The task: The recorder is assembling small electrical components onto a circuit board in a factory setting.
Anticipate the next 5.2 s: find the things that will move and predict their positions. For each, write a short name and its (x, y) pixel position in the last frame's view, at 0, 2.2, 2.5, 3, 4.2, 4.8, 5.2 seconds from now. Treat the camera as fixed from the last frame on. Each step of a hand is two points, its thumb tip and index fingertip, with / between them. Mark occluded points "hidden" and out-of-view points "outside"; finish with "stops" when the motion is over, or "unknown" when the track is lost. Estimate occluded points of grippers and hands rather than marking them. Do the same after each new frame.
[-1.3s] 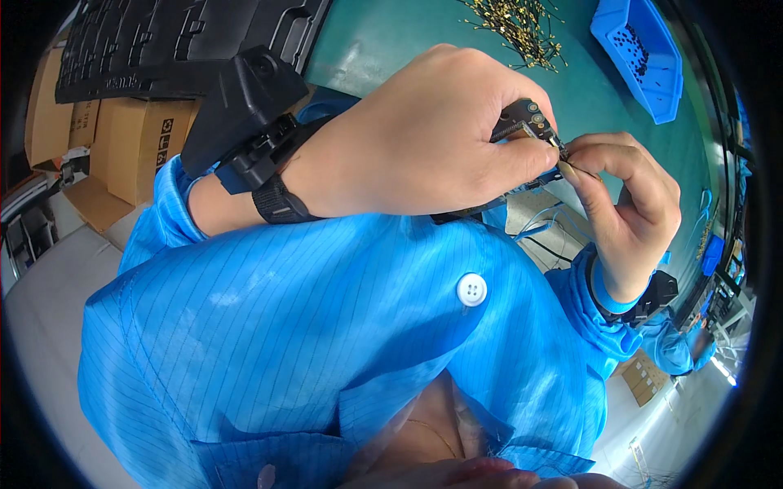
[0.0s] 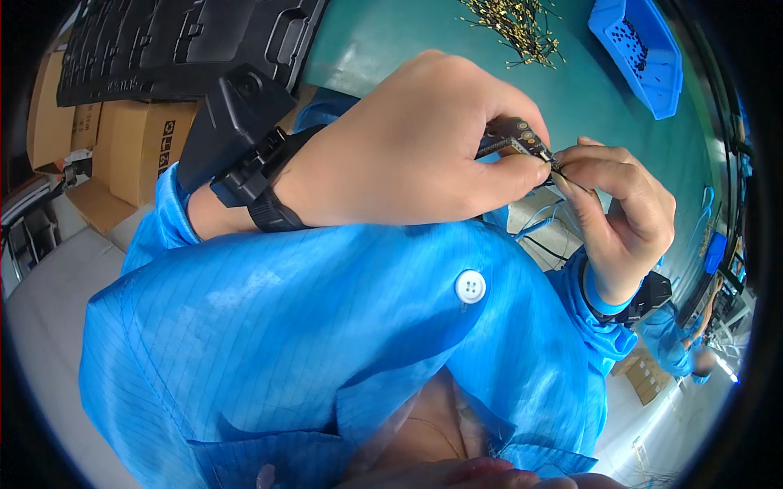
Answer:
dark circuit board with metal shield: (502, 153) (491, 132) (440, 138) (508, 109) (465, 190) (486, 203) (495, 211)
short black cable with gold connectors: (568, 180) hidden hidden hidden (530, 163) (532, 178) (537, 184)
left hand: (517, 170)/(524, 147) (508, 68)/(511, 52) (489, 40)/(512, 82) (489, 117)/(504, 70) (501, 153)/(473, 144) (502, 169)/(476, 158) (499, 189)/(470, 170)
right hand: (563, 181)/(577, 173) (559, 127)/(569, 68) (506, 82)/(501, 36) (542, 105)/(549, 97) (531, 168)/(538, 160) (527, 186)/(543, 181) (530, 186)/(550, 185)

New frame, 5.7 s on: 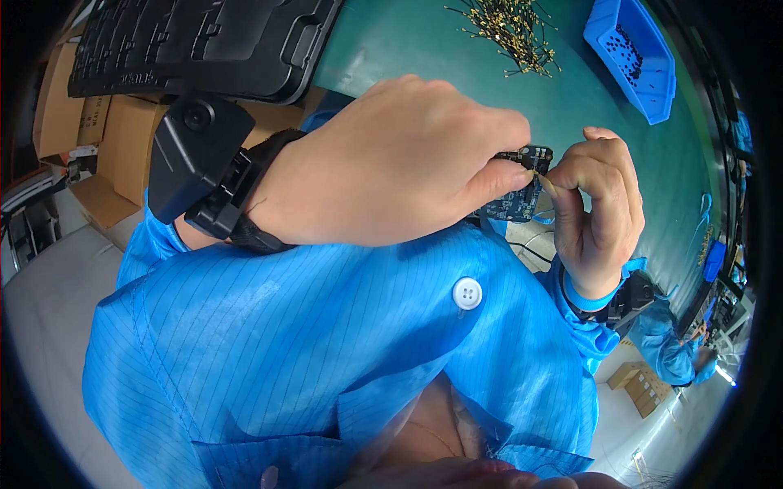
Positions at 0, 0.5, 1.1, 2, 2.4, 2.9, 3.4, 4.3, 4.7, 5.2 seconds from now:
dark circuit board with metal shield: (508, 199) (516, 201) (530, 198) (533, 196) (533, 197) (528, 205) (531, 205) (497, 181) (502, 184) (501, 190)
short black cable with gold connectors: (542, 175) (544, 184) (544, 191) (549, 188) (547, 188) (544, 197) (541, 202) hidden hidden hidden
left hand: (505, 180)/(483, 159) (503, 187)/(483, 164) (499, 195)/(482, 173) (498, 198)/(486, 178) (499, 197)/(488, 178) (498, 203)/(494, 182) (495, 210)/(493, 185) (517, 161)/(493, 147) (519, 161)/(486, 147) (515, 150)/(480, 149)
right hand: (536, 177)/(555, 171) (534, 190)/(557, 179) (535, 192)/(560, 182) (538, 195)/(554, 182) (547, 192)/(558, 180) (541, 201)/(551, 184) (540, 208)/(553, 188) (543, 155)/(534, 144) (534, 148)/(526, 146) (538, 143)/(524, 140)

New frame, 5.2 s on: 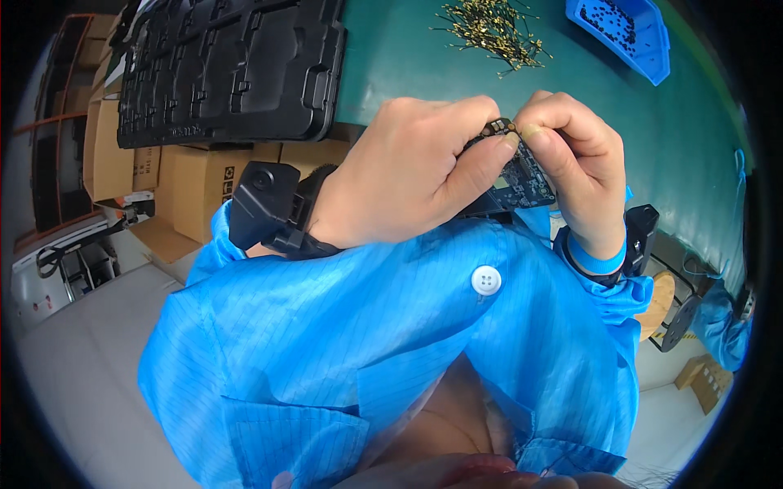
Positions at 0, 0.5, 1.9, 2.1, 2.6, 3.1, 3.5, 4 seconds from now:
dark circuit board with metal shield: (499, 183) (479, 158) (373, 172) (373, 171) (383, 191) (381, 182) (378, 187) hidden
left hand: (502, 143)/(475, 150) (490, 102)/(472, 120) (471, 127)/(505, 176) (463, 124)/(491, 164) (462, 126)/(495, 164) (463, 125)/(495, 168) (464, 120)/(492, 162) unknown
right hand: (525, 131)/(513, 132) (528, 104)/(506, 84) (504, 171)/(497, 111) (502, 166)/(488, 106) (516, 185)/(500, 97) (509, 178)/(494, 104) (512, 173)/(493, 110) (569, 123)/(524, 68)

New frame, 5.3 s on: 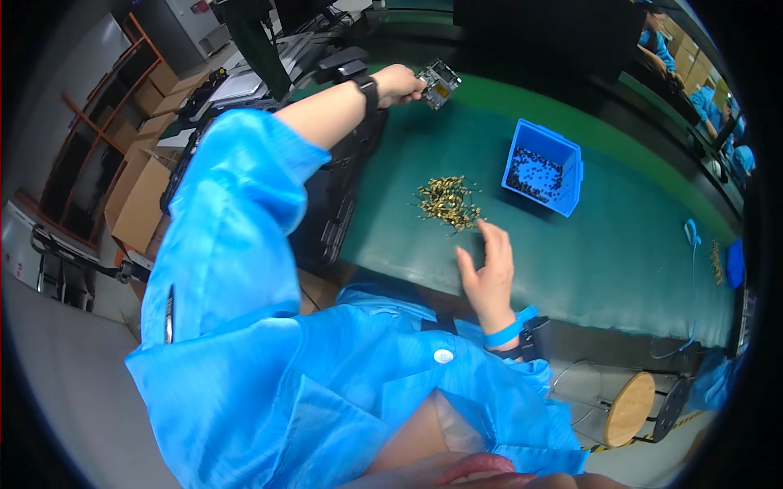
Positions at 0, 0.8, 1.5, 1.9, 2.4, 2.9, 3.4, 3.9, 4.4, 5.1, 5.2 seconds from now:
dark circuit board with metal shield: (438, 83) (404, 74) (404, 74) (404, 74) (404, 74) (404, 74) (404, 74) (404, 74) (404, 74) hidden hidden
dark circuit board with metal shield: hidden hidden hidden (214, 120) (215, 120) (214, 119) (204, 117) (242, 151) (410, 252) (424, 268) (420, 273)
left hand: (431, 87)/(428, 92) (237, 91)/(224, 79) (223, 127)/(207, 132) (215, 124)/(198, 131) (223, 125)/(199, 127) (225, 124)/(204, 130) (214, 127)/(190, 124) (237, 141)/(241, 143) (402, 266)/(409, 260) (435, 257)/(418, 212) (430, 258)/(419, 218)
right hand: (462, 252)/(483, 221) (478, 259)/(484, 239) (494, 253)/(498, 236) (494, 254)/(499, 242) (491, 254)/(495, 243) (491, 256)/(493, 246) (486, 256)/(488, 247) (479, 250)/(483, 232) (454, 211)/(444, 226) (451, 247)/(444, 263) (449, 251)/(442, 266)

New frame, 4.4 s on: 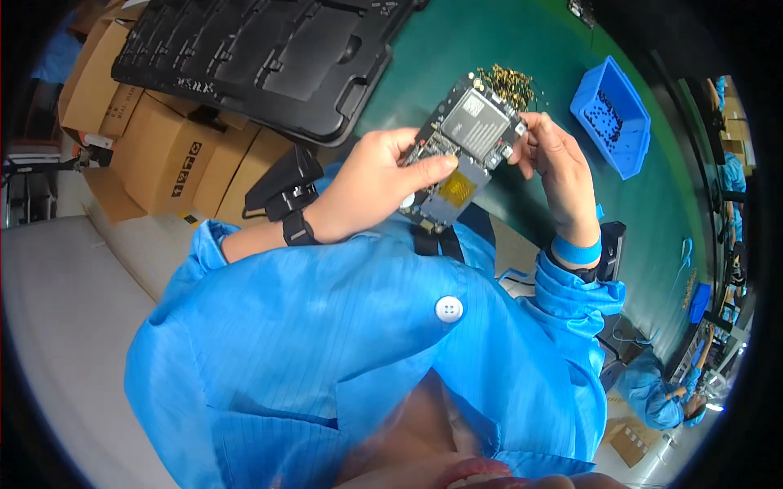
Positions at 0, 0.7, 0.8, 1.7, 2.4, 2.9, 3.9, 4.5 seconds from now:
dark circuit board with metal shield: (459, 153) (474, 180) (469, 185) (458, 200) (459, 200) (461, 194) (460, 205) (475, 192)
short black cable with gold connectors: hidden hidden hidden hidden (520, 129) (527, 129) (509, 195) (534, 157)
left hand: (450, 171)/(454, 162) (493, 171)/(483, 104) (488, 170)/(482, 113) (491, 188)/(485, 178) (496, 188)/(490, 172) (494, 181)/(489, 162) (496, 195)/(495, 192) (511, 158)/(510, 150)
right hand: (532, 123)/(506, 133) (517, 166)/(498, 179) (514, 170)/(495, 183) (525, 132)/(532, 125) (522, 138)/(523, 134) (528, 138)/(527, 129) (524, 202)/(502, 125) (530, 172)/(529, 150)

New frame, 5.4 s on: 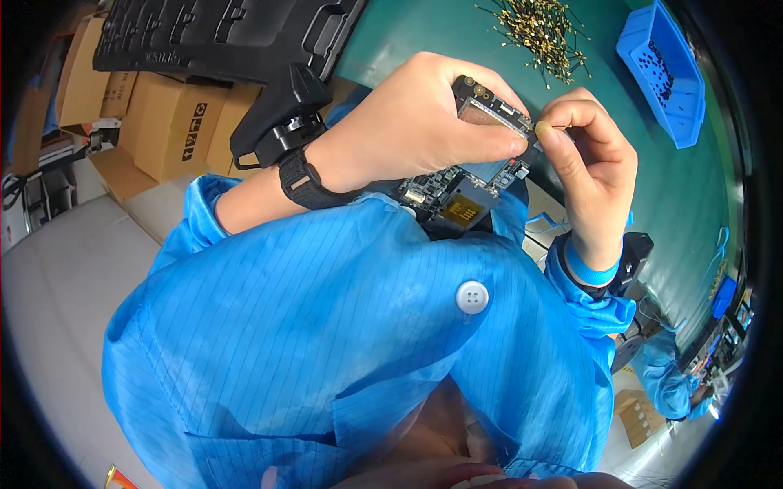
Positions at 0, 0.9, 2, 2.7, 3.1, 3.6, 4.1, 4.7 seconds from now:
dark circuit board with metal shield: (471, 165) (472, 167) (478, 170) (478, 173) (476, 172) (473, 172) (486, 162) (498, 181)
short black cable with gold connectors: (551, 127) (553, 130) (558, 137) (561, 144) (560, 144) (555, 141) (557, 151) (558, 206)
left hand: (514, 151)/(518, 127) (511, 147)/(501, 138) (514, 151)/(501, 144) (515, 154)/(507, 146) (513, 152)/(503, 147) (509, 153)/(499, 147) (511, 164)/(508, 145) (503, 195)/(516, 176)
right hand: (537, 132)/(543, 130) (536, 134)/(545, 129) (538, 136)/(552, 135) (538, 141)/(554, 136) (537, 144)/(552, 138) (533, 142)/(548, 137) (537, 154)/(549, 140) (541, 203)/(555, 191)

